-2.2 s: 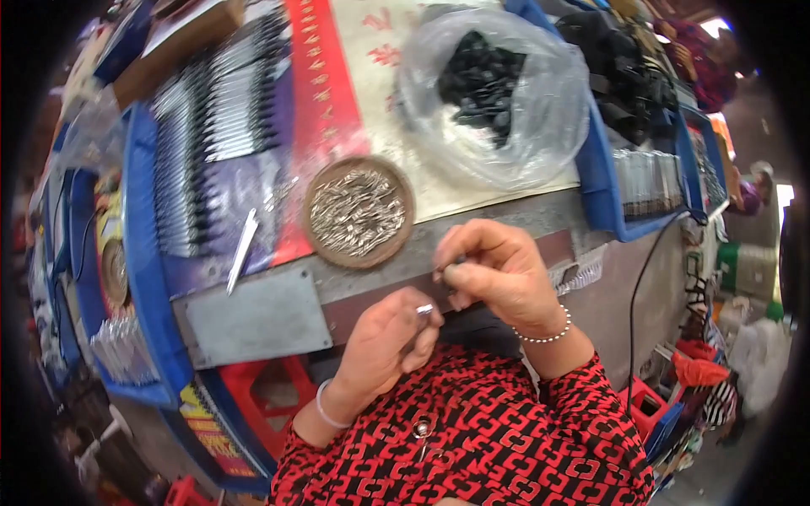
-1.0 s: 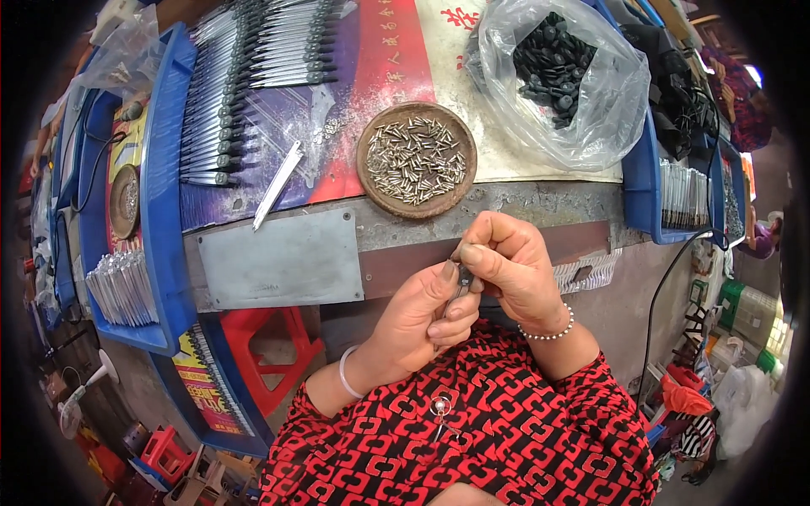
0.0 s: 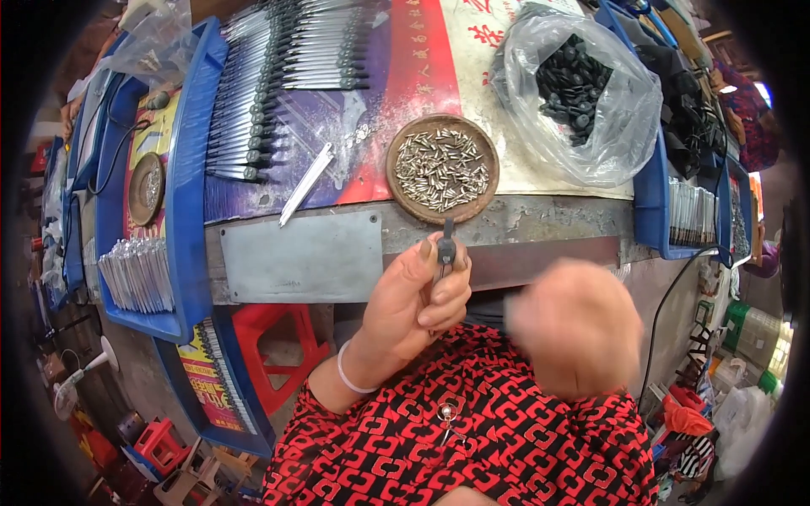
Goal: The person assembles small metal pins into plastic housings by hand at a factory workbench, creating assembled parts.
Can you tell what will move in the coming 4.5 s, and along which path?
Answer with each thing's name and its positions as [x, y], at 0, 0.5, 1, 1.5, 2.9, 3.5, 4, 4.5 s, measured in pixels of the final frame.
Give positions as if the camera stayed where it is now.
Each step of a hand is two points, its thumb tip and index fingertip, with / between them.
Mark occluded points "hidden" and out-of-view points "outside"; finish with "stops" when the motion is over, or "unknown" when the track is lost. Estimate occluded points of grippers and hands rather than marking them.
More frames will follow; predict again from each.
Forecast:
pair of silver metal compass legs: [440, 283] [393, 283] [395, 278] [397, 271] [427, 279] [422, 279] [434, 295] [447, 306]
black plastic housing: [447, 247] [392, 250] [397, 245] [399, 237] [429, 245] [424, 244] [441, 259] [460, 277]
small metal pin: hidden hidden hidden hidden hidden [437, 257] [439, 274] [455, 291]
left hand: [417, 238]/[460, 263] [374, 247]/[408, 260] [370, 241]/[412, 255] [375, 236]/[414, 244] [396, 238]/[431, 240] [393, 239]/[434, 253] [418, 259]/[439, 258] [438, 290]/[453, 281]
right hand: [496, 335]/[499, 312] [396, 368]/[380, 346] [437, 169]/[442, 160] [450, 154]/[450, 145] [425, 218]/[424, 207] [445, 259]/[455, 244] [445, 278]/[459, 268] [461, 296]/[473, 276]

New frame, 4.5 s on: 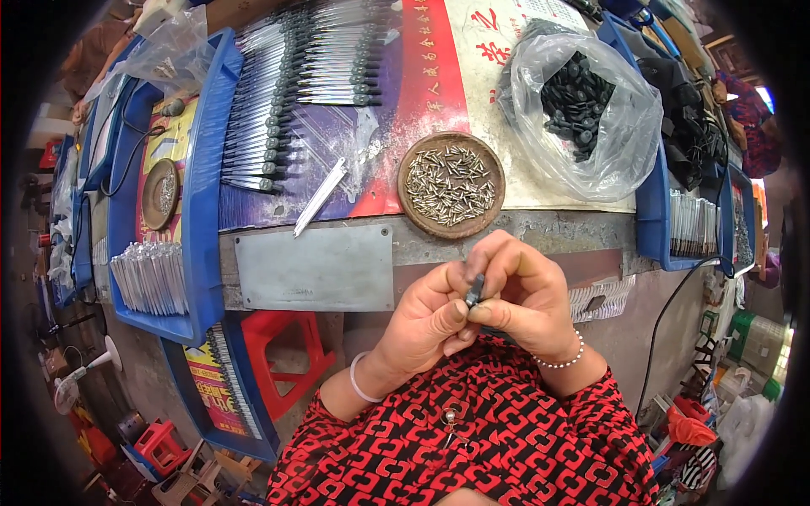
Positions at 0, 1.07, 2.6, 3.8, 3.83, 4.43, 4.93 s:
pair of silver metal compass legs: [461, 319] [432, 311] [449, 303] [373, 86] [375, 57] [339, 30] [335, 25]
black plastic housing: [475, 291] [441, 280] [458, 271] [340, 95] [340, 64] [377, 27] [373, 21]
left hand: [453, 303]/[467, 295] [420, 272]/[457, 289] [441, 266]/[471, 262] [321, 232]/[367, 203] [302, 230]/[347, 199] [375, 290]/[385, 246] [326, 267]/[326, 242]
right hand: [475, 310]/[487, 291] [472, 190]/[475, 180] [475, 277]/[474, 250] [446, 104]/[442, 89] [432, 64]/[429, 47] [382, 27]/[380, 18] [431, 41]/[431, 31]

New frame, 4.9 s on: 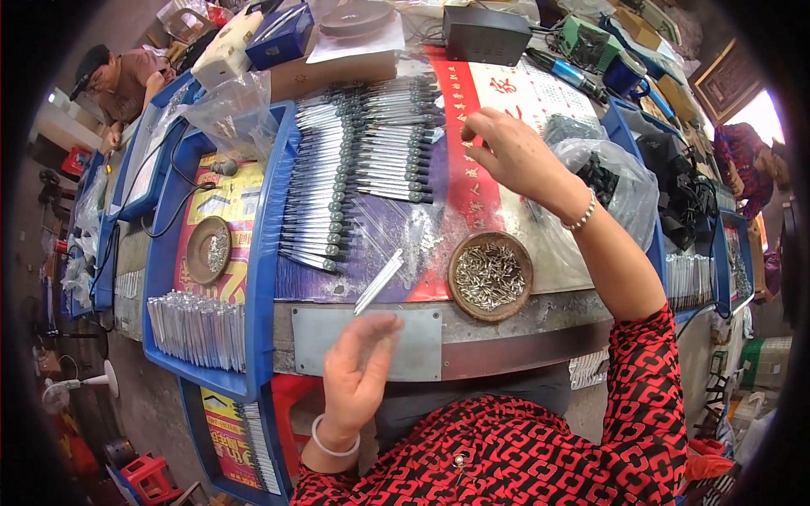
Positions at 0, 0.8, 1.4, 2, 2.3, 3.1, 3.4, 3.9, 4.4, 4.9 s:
silver metal compass leg: [381, 281] [378, 262] [374, 262] [431, 318] [468, 335] [521, 356] [515, 357] [522, 359] [528, 359] [518, 367]
silver metal compass leg with dark tip: hidden hidden hidden hidden hidden [540, 368] [534, 357] [532, 359] [534, 359] [521, 372]
left hand: [387, 343]/[388, 322] [375, 276]/[372, 249] [361, 275]/[365, 265] [431, 331]/[434, 307] [466, 349]/[473, 331] [518, 366]/[525, 347] [511, 369]/[513, 359] [518, 370]/[513, 365] [526, 372]/[518, 369] [508, 347]/[527, 363]
right hand: [475, 147]/[475, 137] [524, 368]/[527, 355] [548, 368]/[555, 357] [670, 273]/[671, 257] [665, 273]/[665, 262] [538, 372]/[541, 360] [529, 363]/[532, 351] [529, 364]/[528, 354] [529, 365]/[535, 358] [528, 360]/[531, 363]

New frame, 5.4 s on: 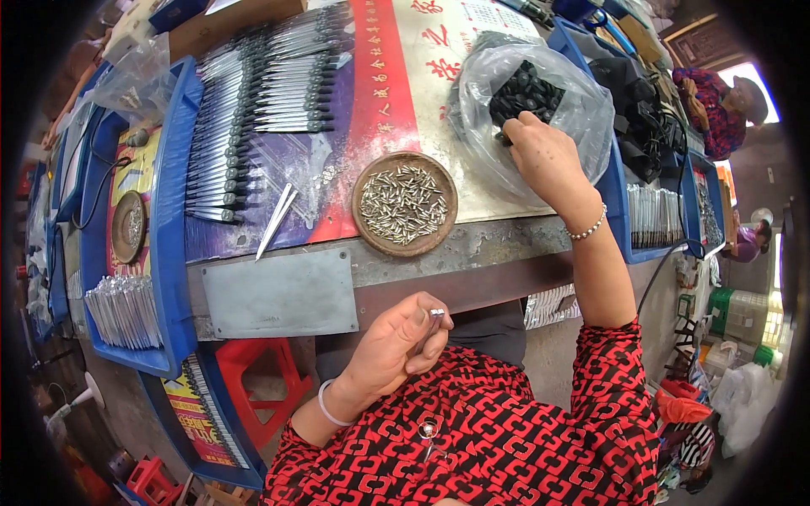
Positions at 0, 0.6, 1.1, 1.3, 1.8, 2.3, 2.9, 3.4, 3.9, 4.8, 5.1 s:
silver metal compass leg: [425, 331] [422, 320] [432, 324] [432, 324] [435, 322] [427, 342] [422, 339] [420, 313] [391, 323] [391, 315] [398, 314]
silver metal compass leg with dark tip: [430, 333] [425, 323] [435, 326] [436, 326] [439, 324] [431, 344] [426, 340] [425, 314] [396, 323] [396, 315] [402, 315]
black plastic housing: hidden [466, 255] [442, 290] [445, 283] [451, 292] [440, 318] [430, 308] [427, 283] [396, 292] [394, 285] [402, 285]
left hand: [418, 305]/[446, 322] [416, 292]/[441, 311] [427, 300]/[452, 316] [424, 299]/[453, 316] [427, 293]/[454, 314] [420, 302]/[446, 322] [409, 301]/[438, 320] [403, 274]/[437, 295] [376, 282]/[407, 302] [374, 284]/[406, 294] [376, 280]/[407, 287]
right hand: [519, 143]/[518, 137] [468, 259]/[462, 239] [449, 263]/[438, 275] [456, 251]/[443, 267] [450, 263]/[465, 276] [429, 297]/[449, 306] [427, 281]/[438, 296] [418, 256]/[434, 270] [404, 207]/[401, 192] [425, 204]/[429, 195] [421, 301]/[419, 284]

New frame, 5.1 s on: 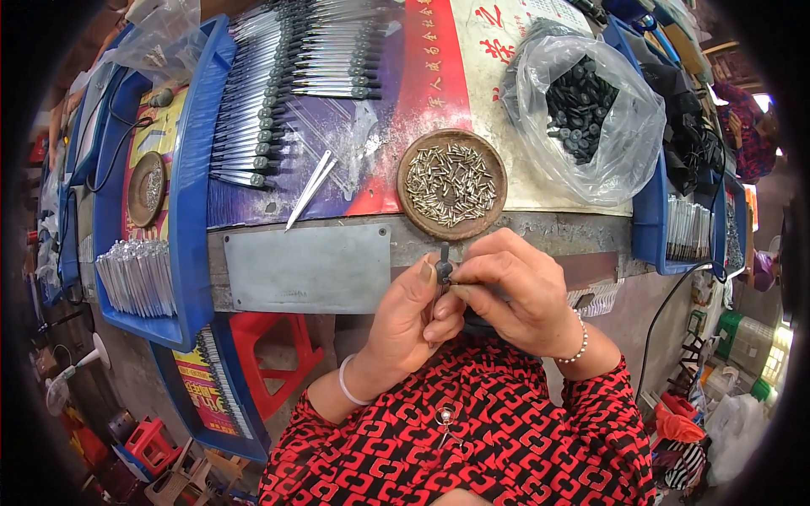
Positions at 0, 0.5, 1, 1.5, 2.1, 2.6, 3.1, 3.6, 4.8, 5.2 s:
silver metal compass leg: [437, 300] [447, 311] [456, 315] [456, 313] [454, 325] [457, 324] [463, 332] [460, 319] stops
silver metal compass leg with dark tip: [440, 301] [450, 313] [459, 317] [459, 315] [457, 327] [460, 326] [466, 335] [462, 321] [467, 323] [469, 318]
black plastic housing: [444, 269] [459, 278] [467, 284] [467, 274] [467, 291] [470, 291] [476, 304] [470, 289] [475, 295] [477, 290]
small metal pin: [451, 285] [465, 289] [467, 292] [465, 285] [471, 291] [476, 297] [481, 317] [472, 298] hidden hidden
left hand: [417, 262]/[449, 272] [440, 280]/[459, 280] [447, 288]/[463, 282] [450, 284]/[464, 275] [447, 301]/[463, 289] [450, 298]/[470, 283] [456, 309]/[469, 312] [452, 291]/[465, 294] [454, 284]/[483, 305] [454, 278]/[484, 302]
right hand: [464, 289]/[467, 272] [466, 295]/[475, 283] [470, 295]/[483, 288] [471, 287]/[485, 279] [471, 308]/[485, 300] [473, 302]/[488, 291] [475, 326]/[489, 306] [472, 302]/[487, 299] [484, 270]/[488, 262] [488, 262]/[497, 254]

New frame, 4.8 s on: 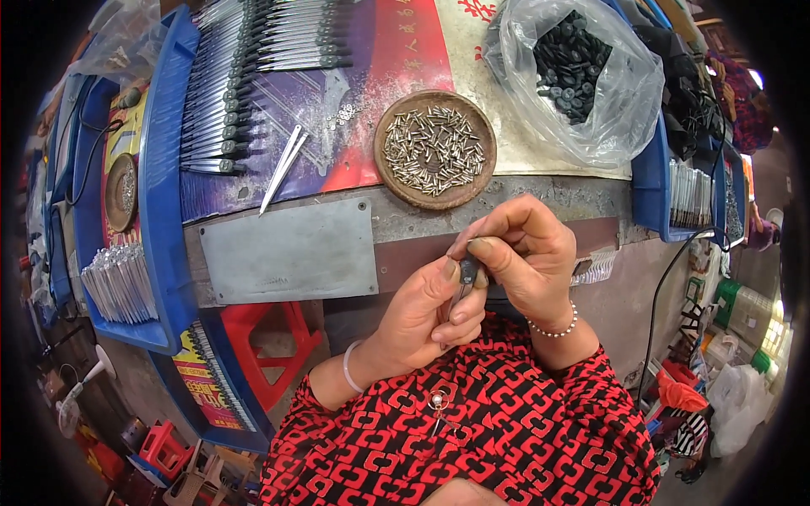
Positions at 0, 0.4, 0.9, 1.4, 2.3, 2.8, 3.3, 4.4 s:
silver metal compass leg: [456, 300] [458, 293] [456, 286] [450, 282] [446, 296] [405, 301] [410, 292] [419, 288]
silver metal compass leg with dark tip: [461, 301] [463, 295] [461, 288] [454, 284] [450, 297] [410, 300] [416, 292] [424, 289]
black plastic housing: [468, 269] [470, 263] [464, 256] [456, 250] [461, 262] [407, 271] [414, 263] [425, 259]
left hand: [444, 259]/[477, 279] [444, 252]/[479, 276] [438, 247]/[470, 267] [431, 241]/[473, 242] [440, 272]/[472, 271] [390, 265]/[415, 277] [397, 250]/[420, 268] [394, 252]/[438, 266]
right hand: [476, 241]/[480, 232] [480, 233]/[490, 223] [470, 225]/[477, 216] [469, 255]/[479, 247] [462, 270]/[454, 255] [445, 163]/[444, 154] [434, 164]/[436, 155] [465, 181]/[461, 170]

